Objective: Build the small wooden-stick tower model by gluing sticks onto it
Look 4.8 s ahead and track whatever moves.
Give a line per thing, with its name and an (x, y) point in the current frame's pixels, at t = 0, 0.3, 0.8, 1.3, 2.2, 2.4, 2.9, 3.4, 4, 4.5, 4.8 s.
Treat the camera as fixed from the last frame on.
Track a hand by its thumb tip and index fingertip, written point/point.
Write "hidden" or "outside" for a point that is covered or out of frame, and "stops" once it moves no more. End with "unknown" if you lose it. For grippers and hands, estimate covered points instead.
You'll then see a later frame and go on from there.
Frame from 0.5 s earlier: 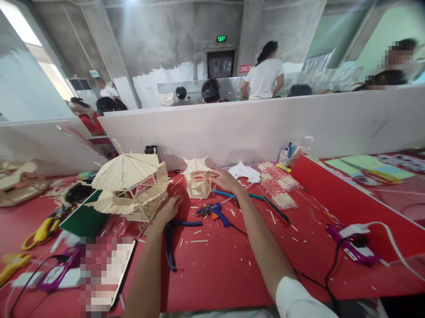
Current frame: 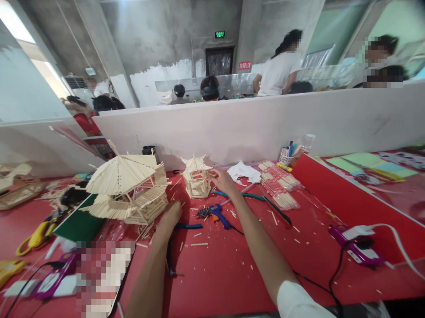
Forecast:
small wooden-stick tower model: (197, 178) (197, 178) (197, 178) (197, 178) (197, 178) (197, 178) (197, 178) (197, 179) (196, 187) stops
thin wooden stick: hidden (185, 201) (199, 190) (197, 178) (197, 180) (198, 179) (197, 180) (197, 181) (196, 188) stops
left hand: (179, 208)/(180, 209) (185, 199)/(185, 203) (190, 193)/(191, 193) (186, 179)/(187, 177) (188, 185)/(189, 181) (188, 185)/(190, 181) (186, 185)/(189, 181) (190, 187)/(190, 184) (190, 198)/(184, 189) (189, 198)/(188, 190) (186, 197)/(186, 190)
right hand: (211, 177)/(208, 173) (215, 183)/(213, 184) (209, 190)/(208, 192) (209, 178)/(207, 178) (205, 178)/(206, 180) (206, 178)/(206, 180) (208, 179)/(207, 178) (205, 180)/(208, 181) (205, 188)/(208, 186) (205, 188)/(208, 187) (202, 188)/(203, 187)

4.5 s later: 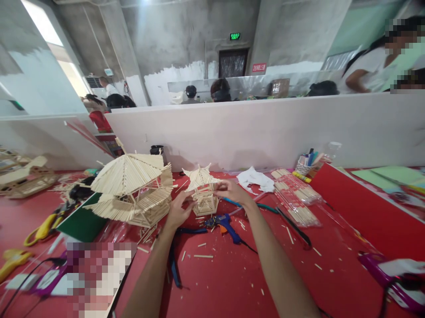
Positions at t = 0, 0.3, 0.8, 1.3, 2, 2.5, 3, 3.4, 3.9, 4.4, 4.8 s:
small wooden-stick tower model: (203, 191) (200, 191) (200, 190) (201, 190) (200, 190) (200, 190) (201, 187) stops
light blue pen: (231, 201) (231, 201) (231, 201) (231, 201) (231, 201) (231, 201) (231, 201) (231, 201) (226, 188) (231, 181) (223, 181)
left hand: (195, 203)/(194, 194) (192, 201)/(192, 194) (192, 201)/(195, 194) (192, 201)/(199, 195) (192, 197)/(196, 195) (193, 199)/(198, 194) (196, 202)/(205, 192) stops
right hand: (213, 194)/(216, 192) (210, 194)/(211, 192) (210, 193)/(212, 193) (214, 193)/(215, 192) (212, 194)/(213, 194) (213, 194)/(214, 194) (213, 193)/(214, 193) (226, 184)/(226, 186) (227, 191)/(227, 193) (231, 186)/(228, 185) (223, 183)/(221, 186)

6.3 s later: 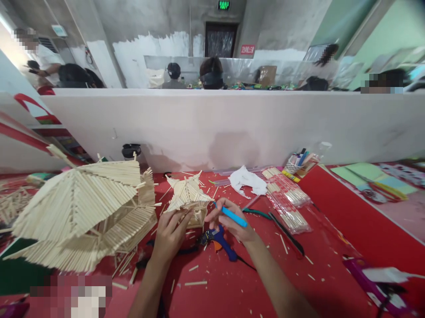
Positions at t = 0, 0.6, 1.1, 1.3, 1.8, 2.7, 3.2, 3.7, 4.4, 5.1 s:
light blue pen: (232, 216) (227, 219) (221, 220) (222, 220) (221, 221) (222, 221) (222, 219) (222, 219) (222, 221) (218, 211)
right hand: (222, 215)/(217, 211) (213, 215)/(214, 213) (211, 217)/(210, 215) (212, 215)/(212, 214) (211, 216)/(210, 216) (211, 215)/(211, 215) (211, 215)/(212, 214) (211, 215)/(211, 215) (211, 216)/(212, 215) (202, 210)/(210, 207)

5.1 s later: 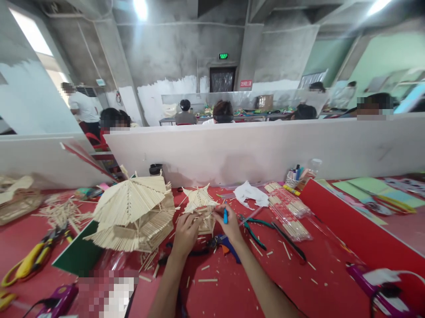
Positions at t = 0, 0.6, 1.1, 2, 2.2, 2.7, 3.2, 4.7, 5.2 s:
light blue pen: (225, 215) (247, 221) (246, 221) (244, 223) (243, 223) (230, 231) (228, 225) hidden hidden
thin wooden stick: (205, 211) (220, 220) (224, 221) (218, 225) (218, 226) (212, 238) (199, 229) hidden (196, 229)
left hand: (196, 223)/(204, 216) (201, 220)/(203, 213) (205, 216)/(202, 210) (201, 210)/(202, 206) (200, 207)/(200, 202) (213, 243)/(215, 242) (200, 232)/(201, 237) unknown
right hand: (212, 213)/(218, 212) (234, 219)/(240, 218) (234, 221)/(239, 218) (231, 223)/(236, 220) (230, 224)/(235, 221) (220, 232)/(220, 231) (230, 229)/(224, 225) unknown

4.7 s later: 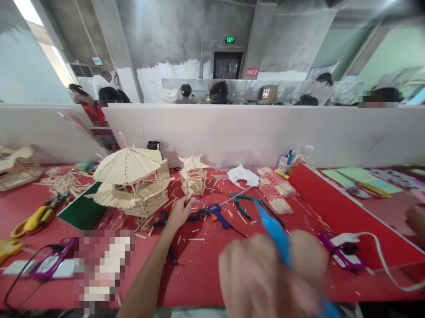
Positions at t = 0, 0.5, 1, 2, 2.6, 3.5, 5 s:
light blue pen: hidden hidden hidden (217, 201) (217, 201) (220, 193) (216, 196)
thin wooden stick: hidden (188, 198) (188, 199) (190, 199) (191, 200) (193, 196) (177, 192)

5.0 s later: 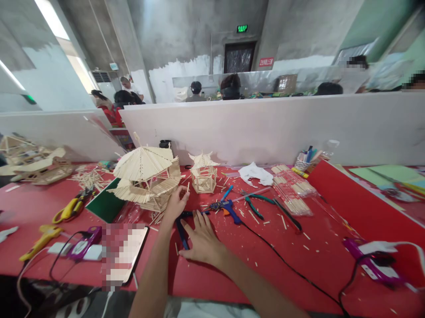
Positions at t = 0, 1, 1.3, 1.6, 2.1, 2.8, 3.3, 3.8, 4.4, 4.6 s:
dark blue-handled cutters: (182, 225) (207, 199) stops
thin wooden stick: (188, 188) (193, 190) (197, 189) (198, 190) (198, 193) (197, 194) (196, 195) (199, 194) stops
left hand: (190, 193)/(189, 193) (196, 192)/(194, 189) (200, 193)/(198, 194) (201, 195)/(199, 195) (202, 198)/(199, 200) (202, 199)/(199, 201) (201, 201)/(198, 204) (200, 200)/(203, 201) stops
right hand: (179, 255)/(181, 219) (208, 206)/(204, 196) (206, 210)/(202, 196) (206, 208)/(203, 194) (208, 208)/(203, 195) (209, 208)/(203, 197) (207, 209)/(201, 199) (208, 208)/(202, 200) (207, 210)/(204, 202) (208, 208)/(205, 203)

